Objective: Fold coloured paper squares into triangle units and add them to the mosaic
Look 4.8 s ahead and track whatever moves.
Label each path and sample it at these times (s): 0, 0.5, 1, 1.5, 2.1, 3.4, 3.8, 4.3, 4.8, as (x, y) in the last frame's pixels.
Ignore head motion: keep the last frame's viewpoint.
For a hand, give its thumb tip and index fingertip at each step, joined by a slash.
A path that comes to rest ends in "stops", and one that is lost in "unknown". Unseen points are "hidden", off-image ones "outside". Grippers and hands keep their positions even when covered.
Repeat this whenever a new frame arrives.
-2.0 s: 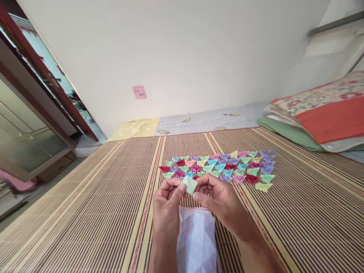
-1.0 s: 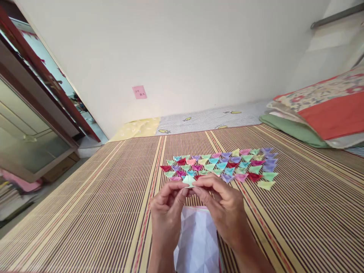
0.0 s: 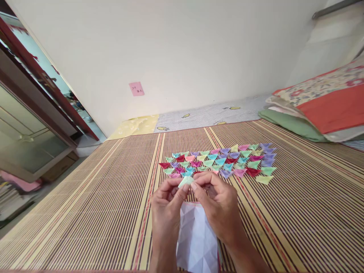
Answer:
light green folded paper unit: (186, 182) (187, 183) (188, 183) (192, 188) (193, 190) (194, 191) (197, 188) (199, 186) (194, 185)
left hand: (189, 184)/(185, 182) (186, 184)/(185, 193) (186, 183)/(183, 179) (190, 188)/(188, 188) (191, 187)/(191, 192) (193, 188)/(195, 191) (195, 188)/(199, 191) (196, 191)/(203, 193) (193, 186)/(195, 187)
right hand: (194, 183)/(194, 190) (191, 184)/(193, 196) (193, 182)/(195, 195) (195, 189)/(190, 185) (199, 181)/(195, 189) (203, 186)/(200, 187) (207, 183)/(203, 188) (205, 180)/(204, 188) (202, 183)/(191, 178)

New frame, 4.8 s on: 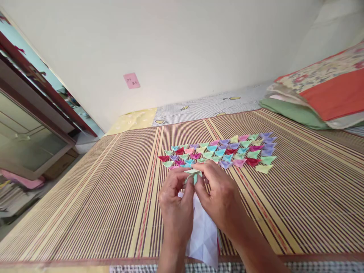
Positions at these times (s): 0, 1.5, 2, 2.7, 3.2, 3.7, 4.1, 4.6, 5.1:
light green folded paper unit: (193, 176) (200, 184) (188, 179) (190, 187) (192, 180) (199, 175) stops
left hand: (192, 178)/(194, 178) (195, 188)/(205, 188) (183, 179)/(185, 181) (192, 183)/(197, 189) (188, 180)/(193, 183) (198, 183)/(205, 187) (193, 179)/(199, 182) (191, 177)/(197, 180) (196, 180)/(203, 180)
right hand: (201, 174)/(190, 169) (198, 176)/(197, 183) (196, 180)/(196, 181) (196, 178)/(194, 186) (202, 176)/(198, 177) (206, 170)/(205, 177) (206, 173)/(202, 176) (202, 177)/(198, 174) (205, 171)/(203, 179)

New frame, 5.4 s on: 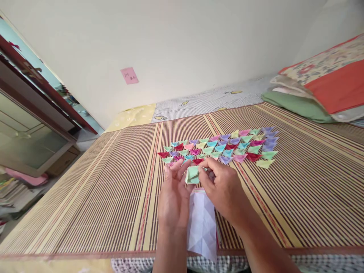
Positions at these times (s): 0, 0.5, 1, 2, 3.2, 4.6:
light green folded paper unit: (193, 175) (183, 181) (182, 183) (200, 162) (178, 171) (174, 173)
left hand: (167, 164)/(186, 162) (171, 170)/(183, 167) (174, 172)/(182, 167) (124, 175)/(134, 172) (132, 175)/(134, 173) (124, 177)/(125, 176)
right hand: (201, 169)/(198, 175) (199, 172)/(190, 177) (190, 178)/(189, 186) (216, 161)/(210, 168) (185, 169)/(185, 172) (201, 254)/(190, 217)

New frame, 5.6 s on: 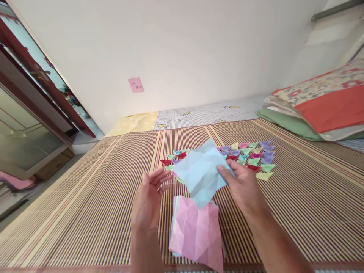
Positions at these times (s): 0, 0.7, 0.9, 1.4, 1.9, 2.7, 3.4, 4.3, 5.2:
light blue and lavender paper square: (201, 172) (190, 186) (198, 188) (199, 183) (204, 176) (190, 199) (181, 165) (201, 170) (198, 171)
left hand: (144, 170)/(162, 169) (178, 176)/(180, 182) (182, 178)/(179, 193) (191, 182)/(189, 187) (189, 182)/(187, 182) (174, 203)/(172, 203) (165, 169)/(164, 175) (191, 168)/(186, 166) (179, 170)/(180, 169)
right hand: (216, 164)/(213, 165) (202, 172)/(203, 179) (208, 170)/(205, 176) (211, 169)/(205, 170) (219, 170)/(217, 173) (207, 197)/(210, 206) (200, 163)/(194, 159) (211, 165)/(212, 163) (213, 165)/(213, 169)

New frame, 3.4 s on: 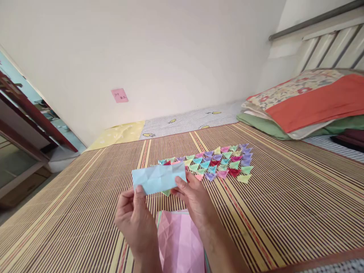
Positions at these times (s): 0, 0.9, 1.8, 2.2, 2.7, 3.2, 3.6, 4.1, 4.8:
light blue and lavender paper square: (159, 178) (181, 181) (178, 182) (173, 187) (164, 189) (165, 189) (163, 190) (163, 192) (159, 194)
left hand: (140, 185)/(139, 192) (170, 181)/(166, 178) (159, 184)/(160, 182) (171, 184)/(164, 178) (162, 185)/(153, 179) (163, 183)/(157, 176) (177, 185)/(169, 176) (176, 186)/(169, 175) (172, 185)/(168, 183)
right hand: (176, 175)/(173, 170) (189, 175)/(191, 172) (191, 175)/(193, 179) (185, 178)/(190, 185) (192, 174)/(191, 175) (179, 187)/(181, 179) (182, 183)/(185, 190) (181, 183)/(186, 192) (181, 183)/(183, 193)

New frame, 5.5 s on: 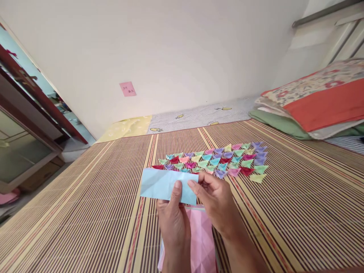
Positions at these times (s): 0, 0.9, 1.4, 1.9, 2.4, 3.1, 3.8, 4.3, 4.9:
light blue and lavender paper square: (169, 186) (172, 183) (169, 184) (174, 178) (175, 179) (168, 179) (170, 178) (173, 183) (183, 181)
left hand: (179, 179)/(173, 173) (181, 180)/(177, 178) (176, 182)/(173, 182) (177, 180)/(179, 177) (186, 179)/(182, 176) (174, 183)/(169, 177) (170, 180)/(168, 172) (181, 179)/(166, 169) (180, 180)/(183, 171)
right hand: (188, 182)/(197, 194) (197, 176)/(198, 186) (192, 191)/(182, 188) (192, 182)/(196, 194) (193, 182)/(199, 193) (196, 177)/(201, 179) (195, 178)/(191, 179) (189, 180)/(191, 166) (198, 174)/(200, 164)

